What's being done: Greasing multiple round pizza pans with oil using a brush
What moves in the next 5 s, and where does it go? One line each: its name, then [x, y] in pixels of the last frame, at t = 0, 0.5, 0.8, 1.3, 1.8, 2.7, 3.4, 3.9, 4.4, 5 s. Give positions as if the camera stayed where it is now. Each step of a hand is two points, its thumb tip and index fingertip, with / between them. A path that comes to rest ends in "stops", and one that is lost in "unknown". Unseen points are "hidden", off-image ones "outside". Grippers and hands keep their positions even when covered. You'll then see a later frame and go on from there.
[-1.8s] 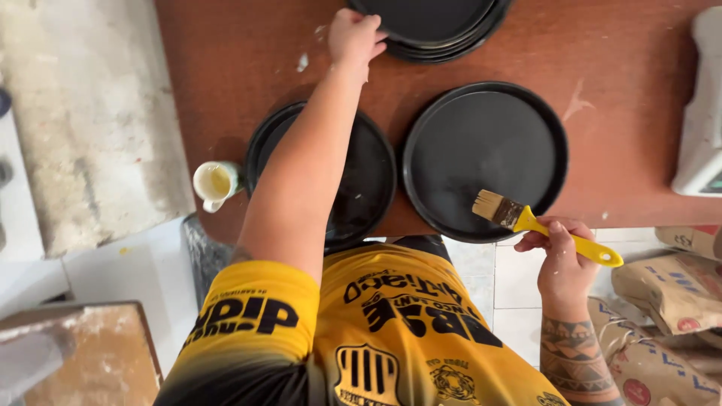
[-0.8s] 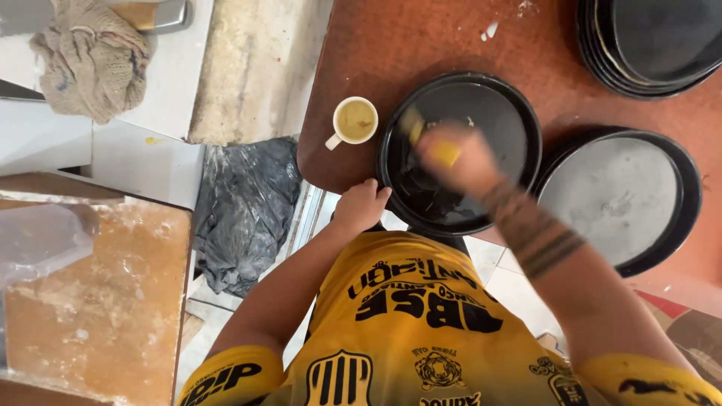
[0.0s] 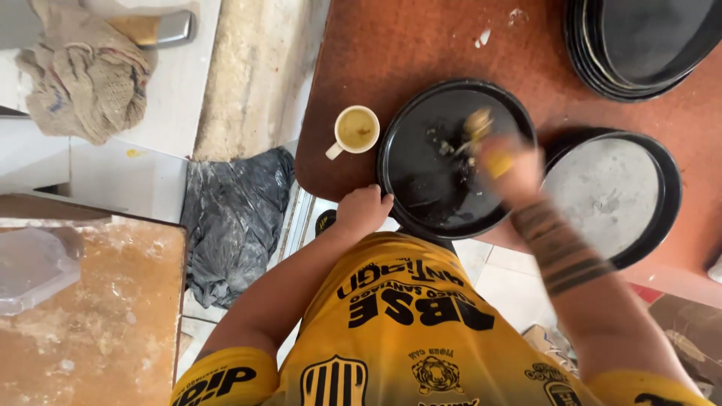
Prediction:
yellow-handled pastry brush: [489, 147] [519, 171] [431, 171] [472, 221] [433, 189] [462, 212] [476, 213] [544, 209] [692, 252] [647, 260]
round black pizza pan with crumbs: [458, 158] [457, 157] [458, 157] [456, 158] [460, 155] [463, 155] [461, 158] [490, 167] [592, 167] outside
left hand: [392, 198]/[375, 202] [393, 194]/[378, 202] [391, 192]/[379, 201] [389, 193]/[378, 205] [397, 195]/[381, 201] [392, 196]/[381, 198] [391, 196]/[384, 208] [397, 183]/[384, 195] [457, 148]/[445, 172] [643, 69]/[613, 107]
right hand: [486, 158]/[484, 142] [521, 178]/[524, 171] [430, 175]/[430, 190] [475, 231]/[475, 231] [439, 189]/[432, 194] [460, 213]/[458, 212] [487, 222]/[491, 216] [550, 205]/[545, 200] [715, 258]/[700, 258] [670, 264]/[652, 262]

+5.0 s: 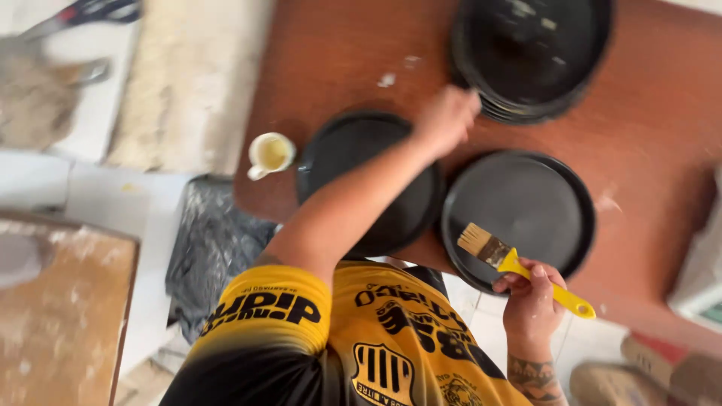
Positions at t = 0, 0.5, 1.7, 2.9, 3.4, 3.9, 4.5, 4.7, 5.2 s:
yellow-handled pastry brush: [517, 265] [279, 156] [360, 161] [355, 209] [409, 187] [363, 136] [430, 151] [326, 165] [437, 169]
round black pizza pan with crumbs: [532, 39] [351, 49] stops
left hand: [478, 93]/[468, 126] [270, 234]/[275, 236] [284, 214]/[291, 217] [303, 199]/[297, 208] [299, 202]/[291, 210] [294, 187]/[298, 209] [304, 200]/[297, 206] stops
right hand: [536, 269]/[522, 267] [272, 160]/[272, 152] [367, 152]/[362, 156] [366, 200]/[366, 198] [417, 186]/[420, 192] [369, 129]/[365, 130] [424, 157]/[424, 146] [328, 185]/[325, 183] [432, 175]/[430, 168]

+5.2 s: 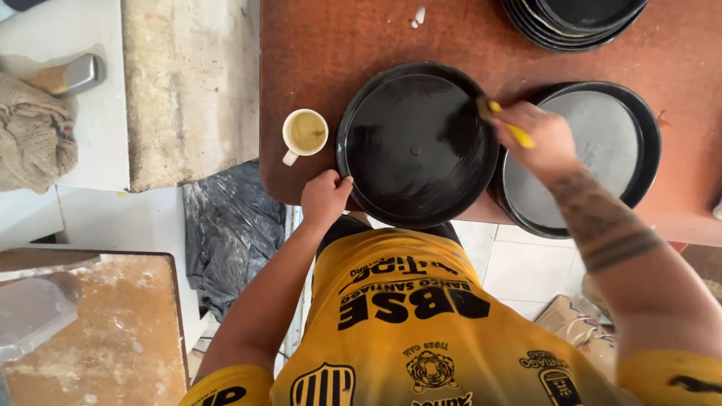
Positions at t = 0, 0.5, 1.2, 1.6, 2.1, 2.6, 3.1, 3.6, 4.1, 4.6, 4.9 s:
yellow-handled pastry brush: [502, 120] [548, 179] [549, 189] [611, 145] [571, 200] [609, 203] [568, 153] [593, 179] [652, 115] [589, 198] [642, 181]
round black pizza pan: [580, 158] [580, 158] [586, 155] [574, 157] [580, 156] [580, 158] [598, 156] [589, 157] [595, 157] [596, 159] [589, 158]
left hand: [352, 180]/[340, 187] [365, 173]/[353, 185] [520, 135]/[506, 140] [521, 135]/[506, 135] [522, 135]/[505, 129] [521, 134]/[509, 135] [564, 99]/[524, 140] [529, 128]/[510, 140] [547, 117]/[516, 142] [541, 135]/[519, 139] [531, 134]/[513, 136]
right hand: [497, 127]/[493, 119] [561, 180]/[546, 180] [544, 200]/[542, 198] [599, 156]/[592, 155] [561, 229]/[558, 217] [626, 199]/[628, 198] [582, 140]/[564, 146] [585, 184]/[570, 178] [650, 110]/[645, 112] [589, 202]/[585, 197] [653, 176]/[657, 179]

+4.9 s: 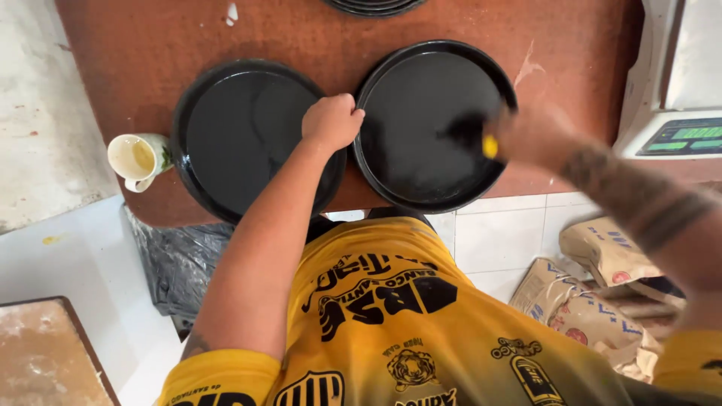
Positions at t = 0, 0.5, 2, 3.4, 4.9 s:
yellow-handled pastry brush: [492, 139] [434, 174] [377, 182] [506, 174] [171, 133]
round black pizza pan: [435, 125] [436, 127] [264, 151] outside outside
left hand: [363, 113]/[352, 118] [361, 113]/[352, 121] [201, 208]/[198, 218] [284, 1]/[286, 12] [156, 235]/[168, 231]
right hand: [499, 131]/[505, 133] [432, 150]/[432, 148] [378, 176]/[381, 178] [523, 167]/[511, 173] [170, 122]/[169, 124]

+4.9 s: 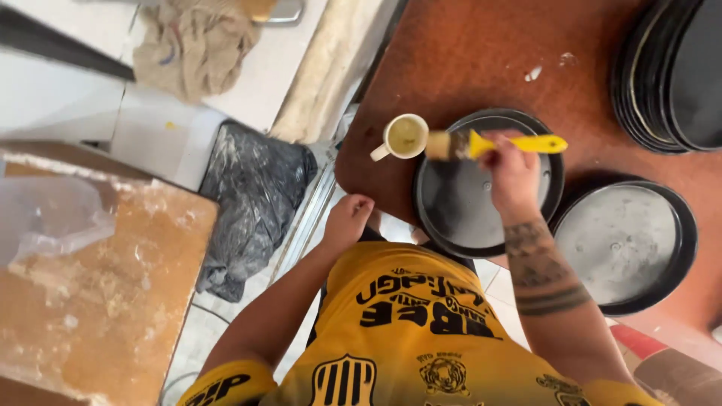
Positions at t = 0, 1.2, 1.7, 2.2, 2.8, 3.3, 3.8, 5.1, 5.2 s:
yellow-handled pastry brush: [485, 144] [508, 163] [623, 283] [700, 222] [681, 230] [648, 261] [624, 228] [669, 286] [719, 260]
round black pizza pan: [620, 245] [620, 245] [620, 245] [626, 244] [624, 242] [636, 245] [649, 247] [693, 254] [691, 253]
left hand: [373, 203]/[372, 202] [422, 186]/[406, 195] [496, 213]/[490, 206] [582, 202]/[566, 207] [579, 197]/[569, 190] [581, 201]/[569, 194] [587, 201]/[574, 199] [612, 207]/[598, 203] [603, 206]/[594, 204]
right hand: [497, 138]/[490, 137] [499, 163]/[500, 164] [625, 286]/[622, 282] [695, 223]/[690, 215] [669, 236]/[668, 225] [635, 262]/[633, 258] [618, 242]/[612, 233] [678, 286]/[663, 287] outside/[719, 257]

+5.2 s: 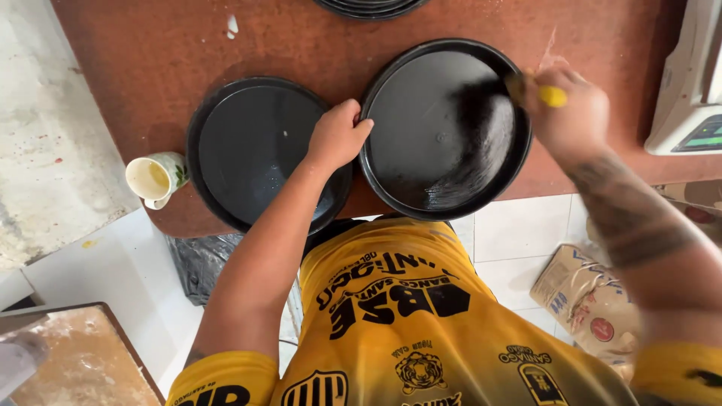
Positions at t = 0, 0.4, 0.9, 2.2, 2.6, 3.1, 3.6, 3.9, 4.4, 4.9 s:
yellow-handled pastry brush: [536, 92] [451, 206] [588, 167] [329, 126] [301, 167] [231, 204] [339, 137] [211, 126] [344, 154] [261, 242]
round black pizza pan: [444, 129] [447, 142] outside [67, 79] [67, 79] [67, 79] [67, 79] [67, 79] hidden hidden
round black pizza pan: [269, 156] [269, 156] [269, 156] [292, 155] [293, 155] [288, 157] [297, 151] stops
left hand: [368, 120]/[353, 127] [372, 135]/[349, 150] outside/[298, 9] [206, 210]/[206, 220] [210, 208]/[206, 220] [198, 205]/[198, 224] [207, 200]/[211, 218] [203, 200]/[209, 218] [186, 200]/[210, 218] [192, 202]/[214, 219]
right hand: [528, 74]/[538, 87] [448, 209]/[435, 208] [612, 170]/[605, 167] [321, 124]/[325, 118] [306, 181]/[305, 174] [227, 208]/[233, 217] [335, 136]/[337, 133] [206, 122]/[208, 124] [337, 157]/[345, 150] [258, 251]/[259, 245]

